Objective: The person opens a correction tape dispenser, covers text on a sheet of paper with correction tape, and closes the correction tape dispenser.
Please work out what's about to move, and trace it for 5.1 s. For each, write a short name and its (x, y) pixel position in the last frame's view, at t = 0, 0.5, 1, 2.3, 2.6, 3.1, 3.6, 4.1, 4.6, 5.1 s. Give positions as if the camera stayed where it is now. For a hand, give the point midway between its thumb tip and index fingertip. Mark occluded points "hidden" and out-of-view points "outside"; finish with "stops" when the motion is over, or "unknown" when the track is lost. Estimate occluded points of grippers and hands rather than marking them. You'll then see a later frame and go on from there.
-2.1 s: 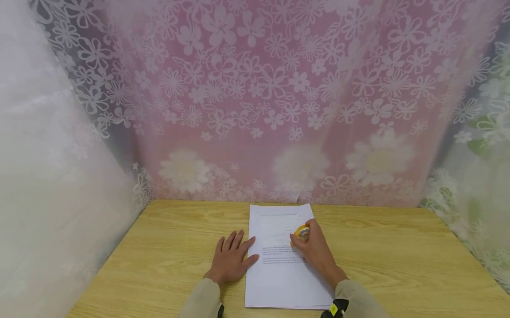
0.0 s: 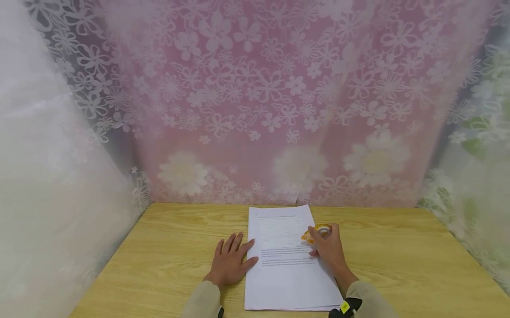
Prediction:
yellow correction tape dispenser: (319, 232) (310, 234) (309, 234) (309, 234) (307, 234) (308, 234) (310, 234) (316, 234) (313, 235) (310, 234)
right hand: (320, 225) (309, 230) (308, 230) (308, 230) (307, 231) (308, 231) (310, 231) (315, 227) (312, 229) (310, 230)

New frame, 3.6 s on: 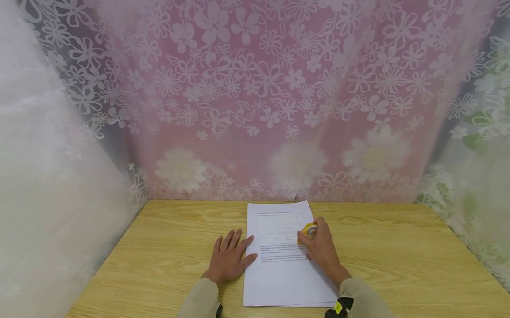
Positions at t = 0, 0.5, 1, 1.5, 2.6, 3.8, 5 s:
right hand: (310, 228) (314, 224) (311, 226) (310, 227) (310, 228) (319, 223) (310, 227)

